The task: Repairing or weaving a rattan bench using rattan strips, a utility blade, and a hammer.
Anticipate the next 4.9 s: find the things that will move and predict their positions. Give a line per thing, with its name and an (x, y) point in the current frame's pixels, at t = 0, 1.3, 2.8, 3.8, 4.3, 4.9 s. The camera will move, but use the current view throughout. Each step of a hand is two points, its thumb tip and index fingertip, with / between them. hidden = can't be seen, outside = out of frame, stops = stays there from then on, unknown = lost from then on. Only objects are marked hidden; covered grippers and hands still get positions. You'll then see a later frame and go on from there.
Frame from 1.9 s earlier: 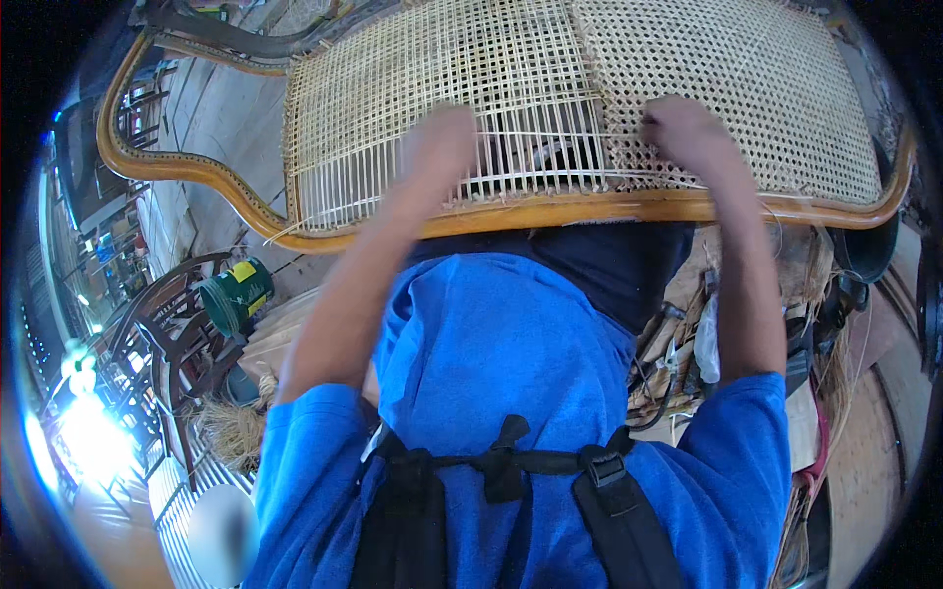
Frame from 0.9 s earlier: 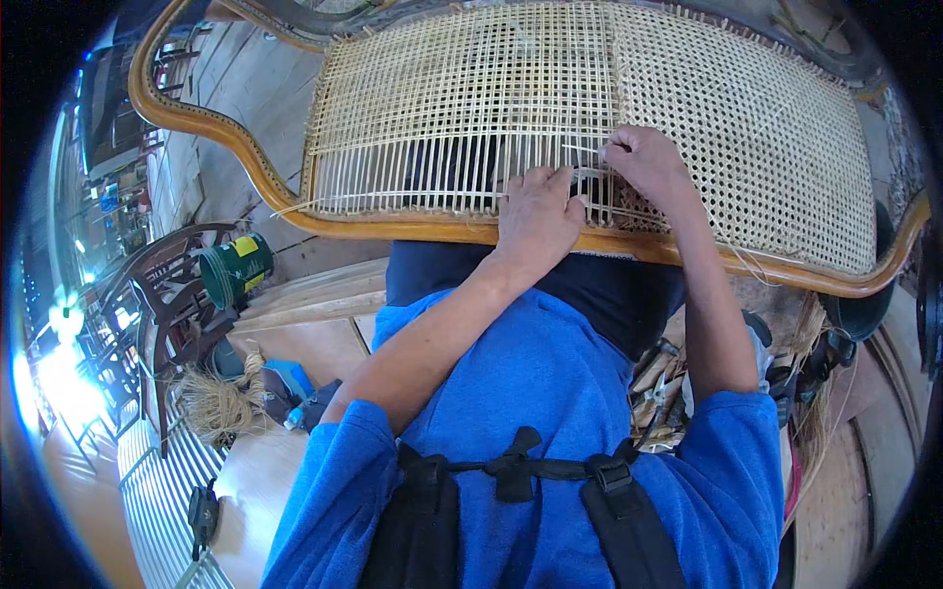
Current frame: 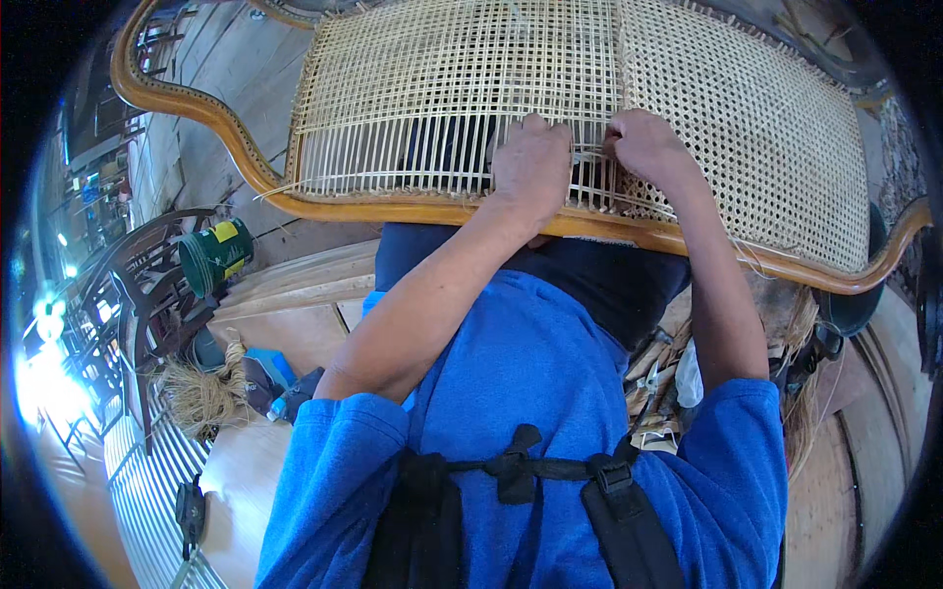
thin rattan weaving strip: (588, 147) (577, 154) (562, 144) (560, 143) (570, 143) (535, 139)
left hand: (556, 148)/(557, 140) (549, 155)/(547, 159) (527, 151)/(520, 153) (533, 140)/(534, 138) (536, 138)/(531, 137) (476, 132)/(470, 126)
right hand: (615, 141)/(615, 139) (598, 136)/(598, 140) (596, 140)/(595, 138) (587, 137)/(599, 136) (585, 147)/(599, 140) (564, 136)/(571, 137)

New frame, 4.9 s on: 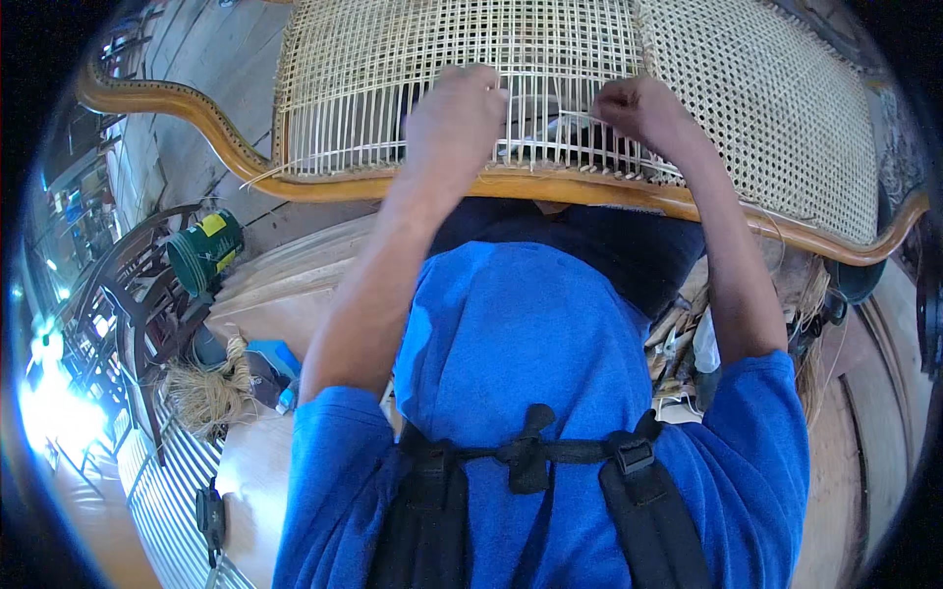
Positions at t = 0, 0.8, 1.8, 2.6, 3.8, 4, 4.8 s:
thin rattan weaving strip: (557, 103) (568, 115) (562, 115) (550, 112) (532, 110) (543, 112) (536, 109)
left hand: (495, 95)/(486, 89) (546, 120)/(539, 133) (531, 122)/(521, 119) (518, 125)/(514, 129) (500, 119)/(495, 118) (500, 123)/(492, 123) (500, 114)/(497, 103)

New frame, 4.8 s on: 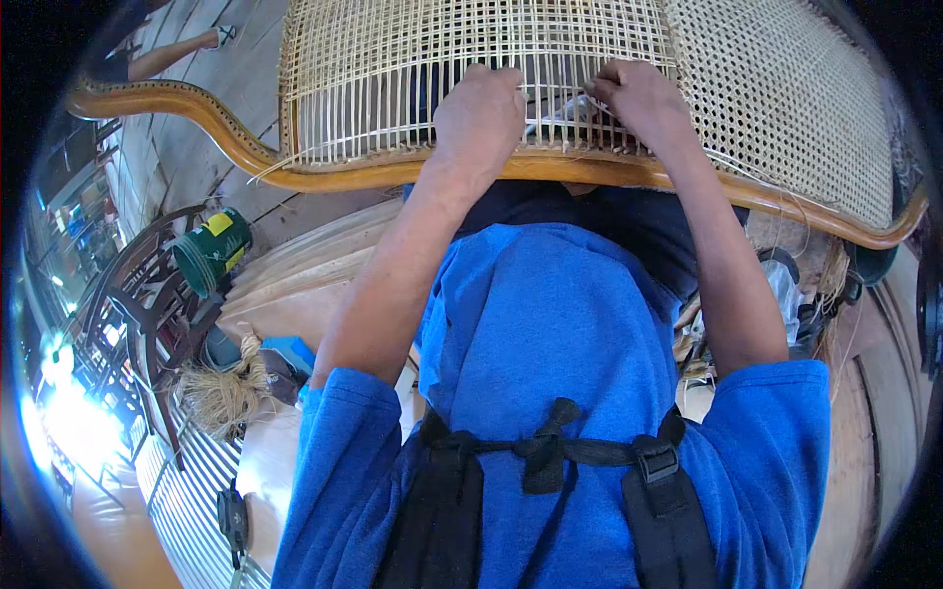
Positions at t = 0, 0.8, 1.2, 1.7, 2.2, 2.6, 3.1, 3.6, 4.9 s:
thin rattan weaving strip: (556, 87) (560, 91) (561, 94) (542, 90) (566, 89) (603, 88) (566, 51) (552, 72) (614, 69)
left hand: (519, 93)/(515, 82) (514, 91)/(505, 107) (517, 88)/(501, 106) (519, 94)/(515, 77) (318, 123)/(312, 121) (448, 113)/(429, 80) (448, 88)/(441, 87) (406, 56)/(386, 61) (446, 122)/(443, 92)
right hand: (593, 83)/(602, 84) (601, 93)/(609, 94) (599, 92)/(603, 94) (581, 94)/(603, 95) (761, 121)/(761, 110) (742, 133)/(746, 122) (846, 175)/(847, 183) (810, 135)/(814, 145) (831, 191)/(832, 185)

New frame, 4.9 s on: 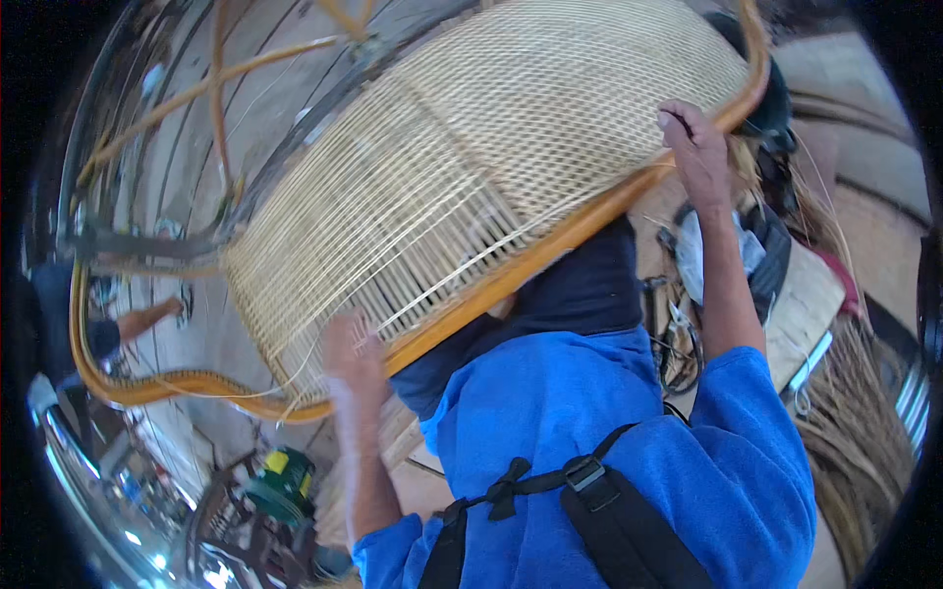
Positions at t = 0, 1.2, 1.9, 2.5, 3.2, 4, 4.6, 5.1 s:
thin rattan weaving strip: (435, 225) (434, 234) (479, 181) (447, 191) (433, 181) (459, 149) stops
small white-tipped glue stick: hidden (653, 185) (669, 160) (698, 170) (732, 183) (529, 119) (534, 116) (528, 111)
left hand: (371, 339)/(355, 322) (521, 284)/(524, 252) (497, 163)/(497, 155) (459, 160)/(456, 154) (473, 140)/(473, 137) (493, 135)/(503, 139) stops
right hand: (657, 121)/(656, 113) (671, 206)/(666, 201) (675, 169)/(678, 167) (652, 148)/(651, 145) (745, 200)/(737, 199) (553, 114)/(553, 111) stops

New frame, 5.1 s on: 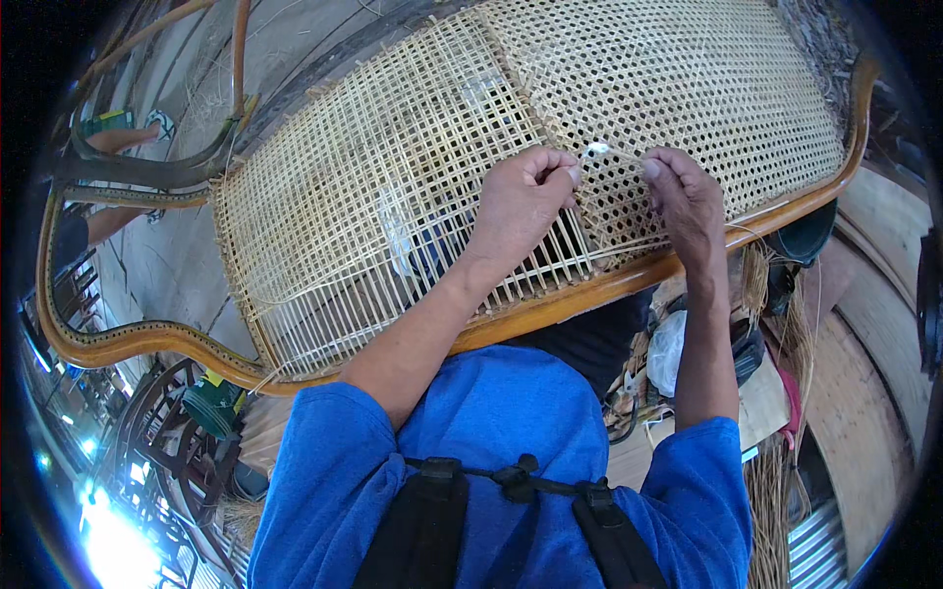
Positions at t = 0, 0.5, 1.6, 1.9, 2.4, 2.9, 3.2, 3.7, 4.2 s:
thin rattan weaving strip: (538, 174) (540, 174) (505, 169) (506, 171) (518, 173) (528, 176) (534, 180) (478, 212) (493, 210)
left hand: (577, 174)/(577, 173) (575, 174)/(577, 175) (551, 166)/(558, 160) (549, 168)/(555, 164) (552, 173)/(559, 169) (558, 175)/(565, 173) (567, 175)/(582, 150) (341, 289)/(326, 268) (417, 255)/(393, 254)
right hand: (647, 169)/(645, 166) (652, 168)/(649, 167) (720, 245)/(725, 237) (720, 250)/(720, 242) (719, 251)/(720, 242) (723, 254)/(725, 245) (725, 293)/(728, 283) (591, 163)/(596, 159) (593, 177)/(591, 165)

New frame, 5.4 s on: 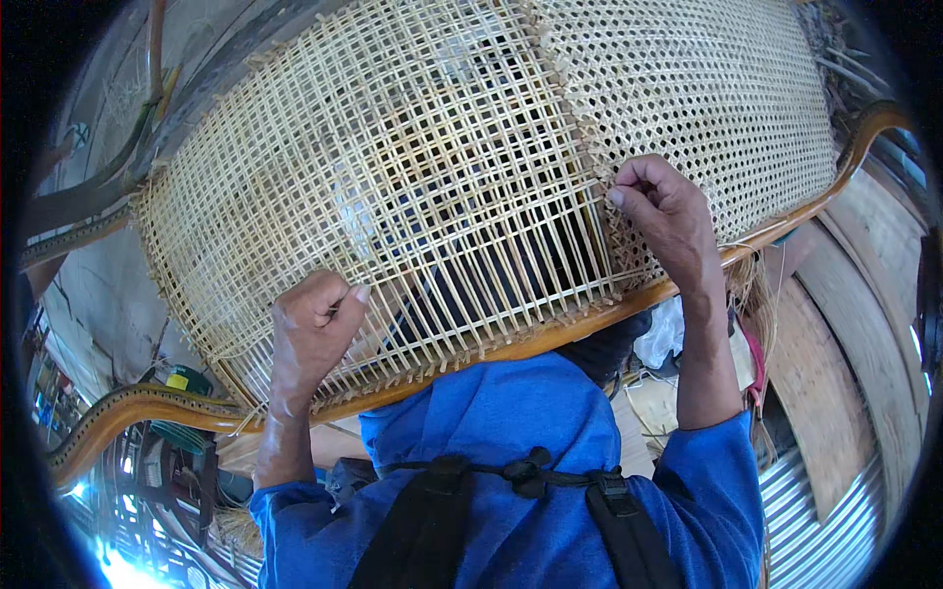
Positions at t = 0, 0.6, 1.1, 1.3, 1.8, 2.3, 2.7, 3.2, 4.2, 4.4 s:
thin rattan weaving strip: (508, 222) (486, 236) (478, 223) (468, 182) (451, 164) (453, 166) (440, 161) (454, 166) (478, 240) (475, 233)
utility blade with dark wrapped handle: hidden hidden hidden hidden hidden hidden hidden (618, 346) (577, 237) (554, 268)
translucent plastic bag: (663, 333) (663, 333) (663, 333) (663, 333) (663, 333) (685, 333) (676, 325) stops
left hand: (360, 292)/(335, 313) (363, 291)/(341, 312) (363, 292)/(345, 301) (344, 275)/(326, 287) (363, 251)/(333, 269) (368, 249)/(337, 271) (349, 241)/(324, 271) (353, 234)/(329, 243) (390, 270)/(370, 289) (390, 270)/(371, 292)
right hand: (615, 194)/(620, 188) (587, 203)/(606, 180) (713, 250)/(710, 236) (694, 330)/(687, 326) (599, 352)/(599, 347) (624, 307)/(630, 298) (626, 352)/(632, 340) (626, 353)/(632, 347) (615, 253)/(632, 261) (596, 254)/(593, 247)

